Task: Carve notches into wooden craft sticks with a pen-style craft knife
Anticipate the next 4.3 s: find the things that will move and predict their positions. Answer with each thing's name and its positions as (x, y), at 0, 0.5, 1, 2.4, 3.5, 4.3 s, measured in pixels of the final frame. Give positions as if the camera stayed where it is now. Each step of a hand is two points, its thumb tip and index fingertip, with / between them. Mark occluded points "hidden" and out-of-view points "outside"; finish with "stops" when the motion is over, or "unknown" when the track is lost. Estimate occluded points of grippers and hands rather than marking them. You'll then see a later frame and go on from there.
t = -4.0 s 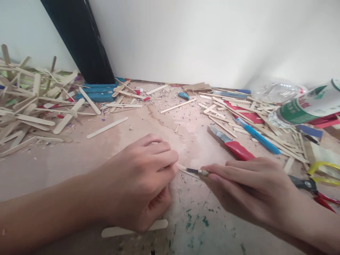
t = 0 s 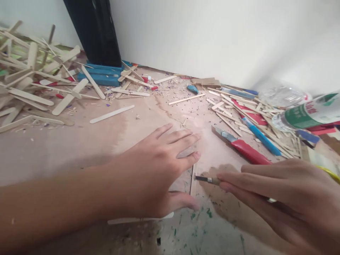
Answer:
pen-style craft knife: hidden hidden (241, 185) (237, 180) (233, 187) (239, 179)
left hand: (202, 205)/(199, 157) (202, 204)/(200, 156) (199, 205)/(198, 156) (200, 206)/(198, 156) (199, 205)/(200, 155) (191, 172)/(201, 166)

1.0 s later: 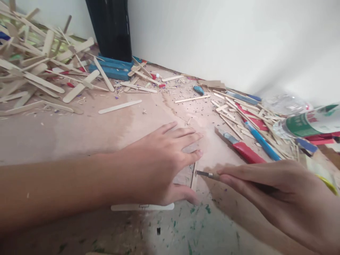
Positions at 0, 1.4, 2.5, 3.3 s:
pen-style craft knife: (242, 183) (237, 178) (233, 184) (240, 177)
left hand: (199, 200)/(200, 155) (200, 201)/(200, 155) (199, 200)/(202, 154) (194, 168)/(203, 164)
right hand: (224, 175)/(206, 183) (230, 173)/(217, 173) (226, 184)/(210, 177) (232, 172)/(216, 172)

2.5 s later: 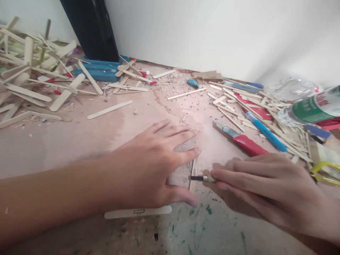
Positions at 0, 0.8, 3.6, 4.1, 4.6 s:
pen-style craft knife: (234, 183) (241, 174) (231, 191) hidden (247, 172)
wooden craft stick with small notch: (193, 175) (195, 177) (197, 187) (193, 182) (190, 176)
left hand: (198, 201)/(200, 151) (190, 168)/(201, 162) (199, 205)/(184, 174) (198, 201)/(190, 170) (199, 197)/(186, 157)
right hand: (225, 183)/(208, 176) (232, 170)/(216, 170) (210, 207)/(246, 233) (202, 203)/(198, 187) (215, 171)/(205, 174)

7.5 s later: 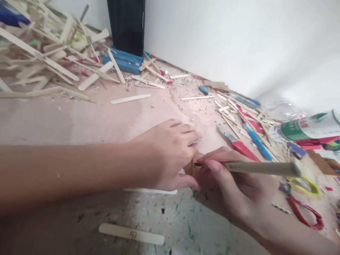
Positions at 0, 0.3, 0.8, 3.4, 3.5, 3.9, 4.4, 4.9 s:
pen-style craft knife: (247, 167) (254, 165) (243, 170) hidden hidden (244, 171) (246, 158) (247, 155)

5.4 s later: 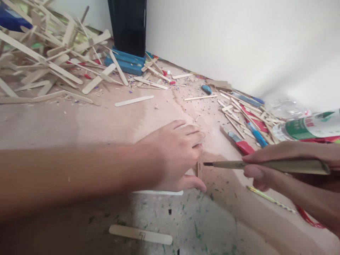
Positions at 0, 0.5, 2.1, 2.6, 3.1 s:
pen-style craft knife: (266, 166) (261, 170) hidden (241, 176) (234, 172)

